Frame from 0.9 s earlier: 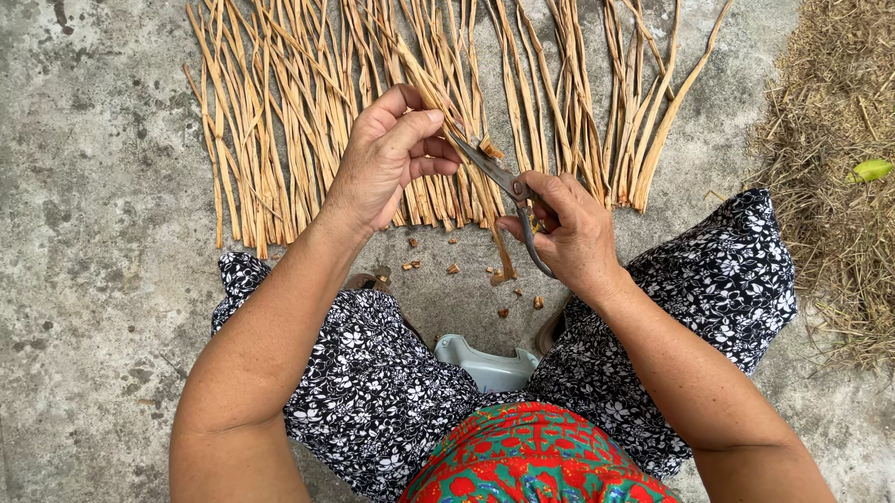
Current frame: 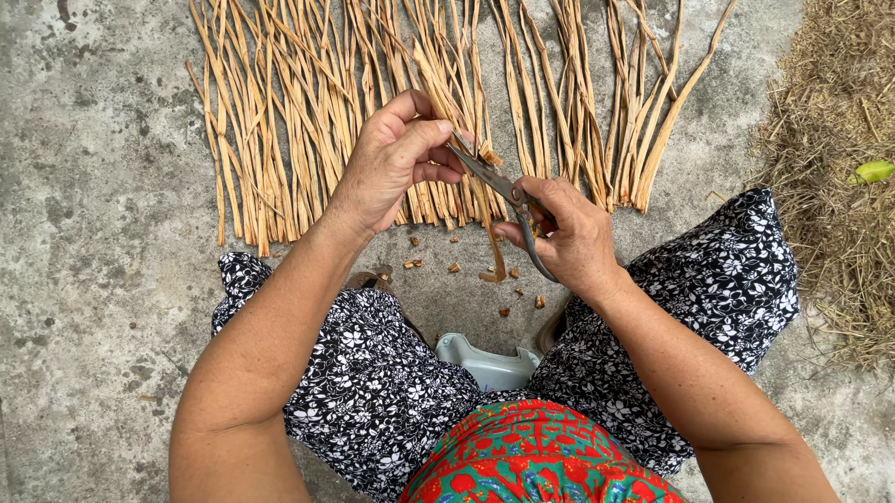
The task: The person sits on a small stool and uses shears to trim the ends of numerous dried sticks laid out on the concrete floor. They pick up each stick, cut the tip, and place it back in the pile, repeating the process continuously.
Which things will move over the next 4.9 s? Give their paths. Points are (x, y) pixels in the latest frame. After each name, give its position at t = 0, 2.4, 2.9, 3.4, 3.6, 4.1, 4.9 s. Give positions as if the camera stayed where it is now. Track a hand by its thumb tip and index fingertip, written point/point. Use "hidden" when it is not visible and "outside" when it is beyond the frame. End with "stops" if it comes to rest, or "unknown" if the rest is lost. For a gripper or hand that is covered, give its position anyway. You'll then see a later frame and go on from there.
metal shears: (506, 190) (777, 200) (795, 234) (805, 237) (810, 231) (780, 163) (580, 171)
dried tan stick: hidden hidden hidden (517, 144) (517, 134) (566, 65) (430, 149)
right hand: (497, 232)/(520, 187) (801, 218)/(760, 213) (829, 240)/(792, 238) (848, 248)/(802, 241) (858, 232)/(795, 237) (772, 185)/(730, 180) (548, 205)/(565, 155)

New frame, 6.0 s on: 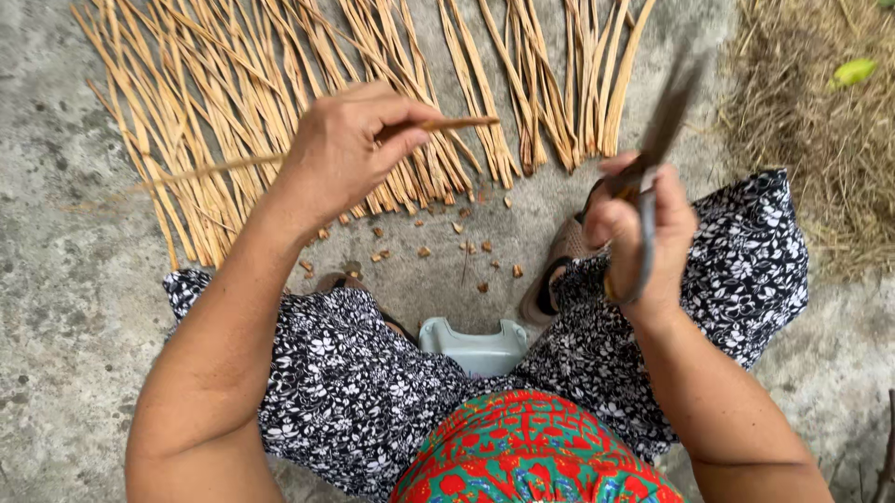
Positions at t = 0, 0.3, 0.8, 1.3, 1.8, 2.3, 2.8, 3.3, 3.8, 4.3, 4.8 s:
metal shears: (643, 175) (770, 135) (786, 159) (789, 175) (783, 175) (755, 135) (604, 153) (572, 184) (566, 176) (600, 137) (638, 127)
dried tan stick: (287, 156) (436, 63) (421, 100) hidden hidden hidden hidden hidden hidden hidden hidden
dried tan stick: hidden hidden hidden (477, 95) (480, 96) (499, 49) (473, 39) (389, 152) (381, 161) (322, 101) outside
left hand: (425, 136)/(429, 125) (431, 53)/(435, 66) (454, 160)/(471, 151) (495, 176)/(506, 174) (486, 160)/(499, 158) (538, 111)/(539, 107) (523, 14)/outside (501, 112)/(509, 94) (501, 141)/(502, 107) (455, 100)/(454, 82) (345, 8)/outside
right hand: (603, 201)/(612, 172) (788, 161)/(726, 154) (827, 185)/(752, 181) (835, 195)/(755, 198) (828, 193)/(747, 201) (766, 164)/(705, 164) (562, 195)/(585, 132) (527, 219)/(549, 148) (528, 218)/(542, 168) (574, 169)/(560, 146) (609, 145)/(591, 126)

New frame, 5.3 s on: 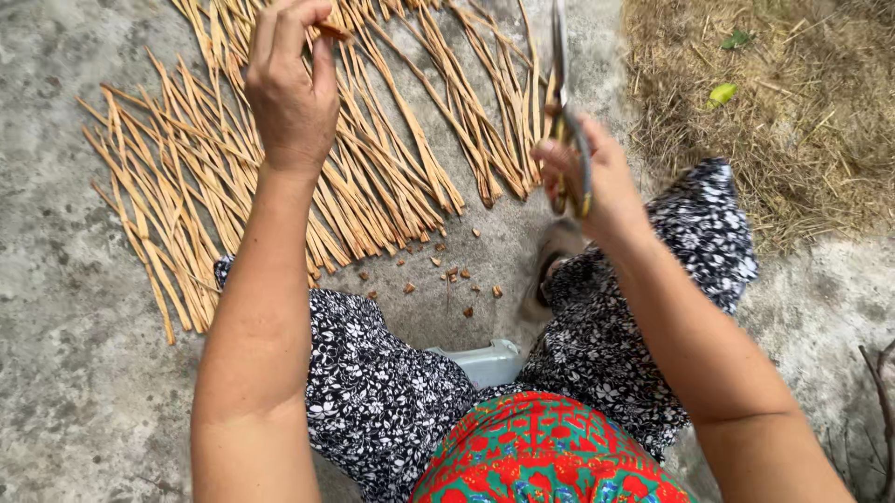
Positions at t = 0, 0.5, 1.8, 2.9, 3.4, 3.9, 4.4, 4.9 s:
metal shears: (562, 109) (598, 82) outside (555, 64) (584, 44) (607, 18) outside (624, 29)
dried tan stick: (315, 31) (418, 100) hidden hidden hidden hidden hidden hidden
dried tan stick: hidden hidden (481, 38) (444, 64) (427, 57) (419, 85) (430, 118) (429, 118)
left hand: (324, 29)/(323, 13) (404, 82)/(423, 77) (491, 32)/(494, 24) (485, 43)/(485, 31) (463, 41)/(469, 33) (440, 72)/(444, 80) (457, 180)/(464, 180) (470, 166)/(479, 159)
right hand: (543, 144)/(545, 117) (571, 51)/(577, 57) (610, 7)/outside (534, 91)/(538, 58) (561, 59)/(564, 52) (591, 16)/(590, 28) outside/(585, 30) (619, 32)/(608, 66)

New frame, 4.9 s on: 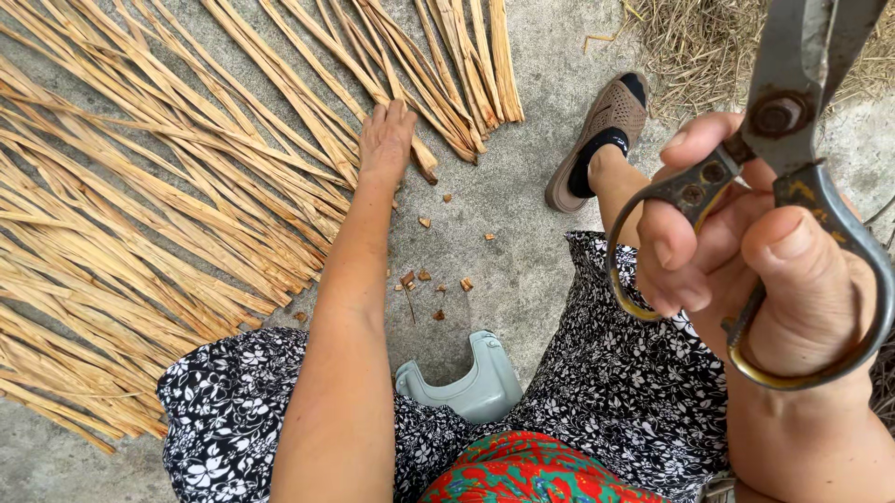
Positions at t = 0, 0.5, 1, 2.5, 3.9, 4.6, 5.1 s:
metal shears: (776, 140) (752, 138) (640, 189) (641, 317) (741, 286) (832, 234) (823, 232)
dried tan stick: (357, 70) (334, 31) (262, 37) (407, 367) (349, 65) hidden hidden
left hand: (401, 128)/(412, 114) (420, 76)/(422, 63) (292, 23)/outside (566, 341)/(580, 298) (311, 63)/(324, 80) (401, 151)/(420, 147) (428, 132)/(438, 129)
right hand: (791, 234)/(698, 174) (744, 220)/(663, 144) (576, 280)/(591, 141) (594, 353)/(616, 297) (760, 337)/(694, 270) (882, 284)/(789, 259) (868, 279)/(778, 255)

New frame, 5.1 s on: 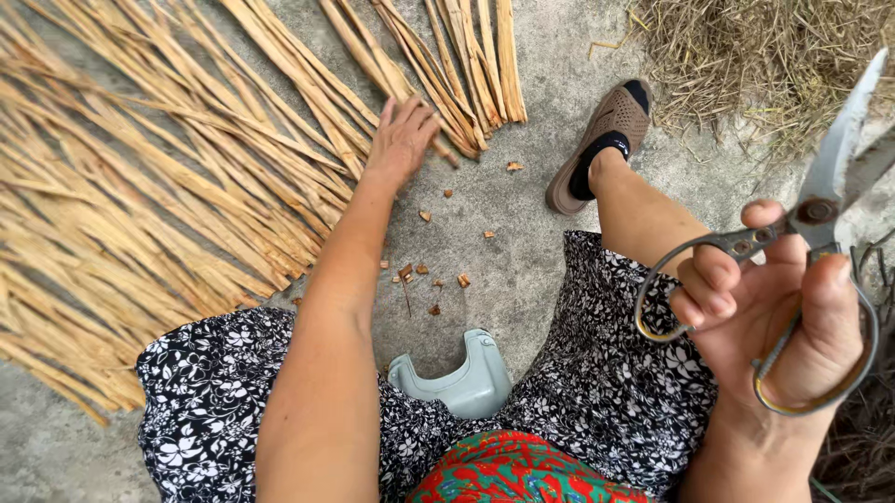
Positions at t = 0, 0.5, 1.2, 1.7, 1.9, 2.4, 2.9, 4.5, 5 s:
metal shears: (808, 224) (748, 209) (542, 323) (549, 319) (547, 323) (539, 325) (552, 330) (572, 344) (538, 355)
small bunch of dried sticks: (371, 56) (333, 2) (326, 373) (337, 401) (337, 417) (341, 498) outside outside outside
left hand: (430, 127)/(440, 124) (365, 22)/outside (400, 347)/(379, 315) (419, 345)/(431, 293) (425, 345)/(426, 309) (424, 360)/(414, 330) (384, 342)/(375, 310) (457, 338)/(457, 307) (481, 375)/(472, 331)
right hand: (852, 270)/(764, 246) (768, 247)/(698, 211) (508, 380)/(511, 293) (513, 369)/(517, 303) (511, 372)/(516, 304) (503, 375)/(509, 305) (516, 380)/(520, 300) (522, 393)/(559, 315) (506, 401)/(527, 323)

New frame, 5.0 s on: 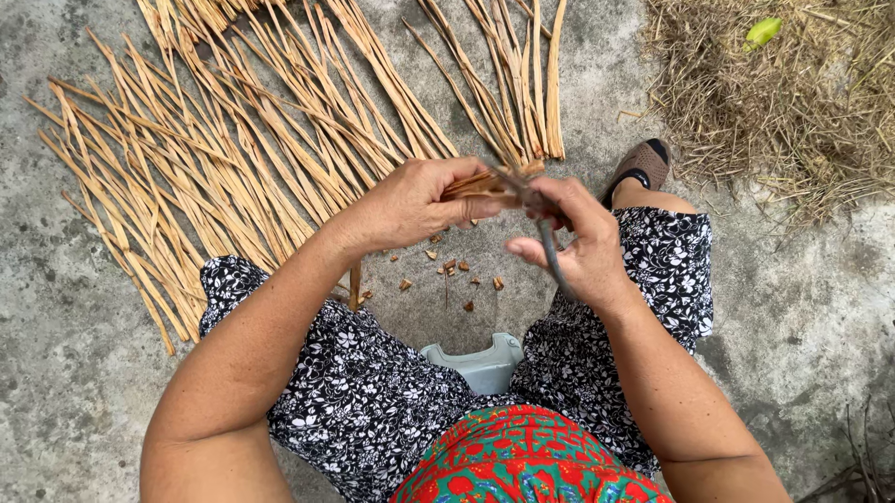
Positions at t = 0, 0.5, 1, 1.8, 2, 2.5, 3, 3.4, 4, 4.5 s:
metal shears: (537, 210) (650, 161) (771, 153) (749, 207) (751, 212) (775, 171) (653, 148) (589, 180) (624, 194) (688, 188)
small bunch of dried sticks: (413, 203) hidden hidden (438, 54) (418, 44) stops
dried tan stick: hidden hidden hidden (467, 119) (467, 119) (480, 102) (488, 26) (452, 139) (455, 153) (432, 136)
right hand: (511, 245)/(532, 188) (626, 192)/(624, 162) (798, 190)/(747, 176) (778, 195)/(757, 191) (771, 202)/(760, 196) (815, 195)/(748, 188) (630, 180)/(623, 150) (560, 213)/(566, 170) (584, 224)/(598, 193) (665, 206)/(655, 187)

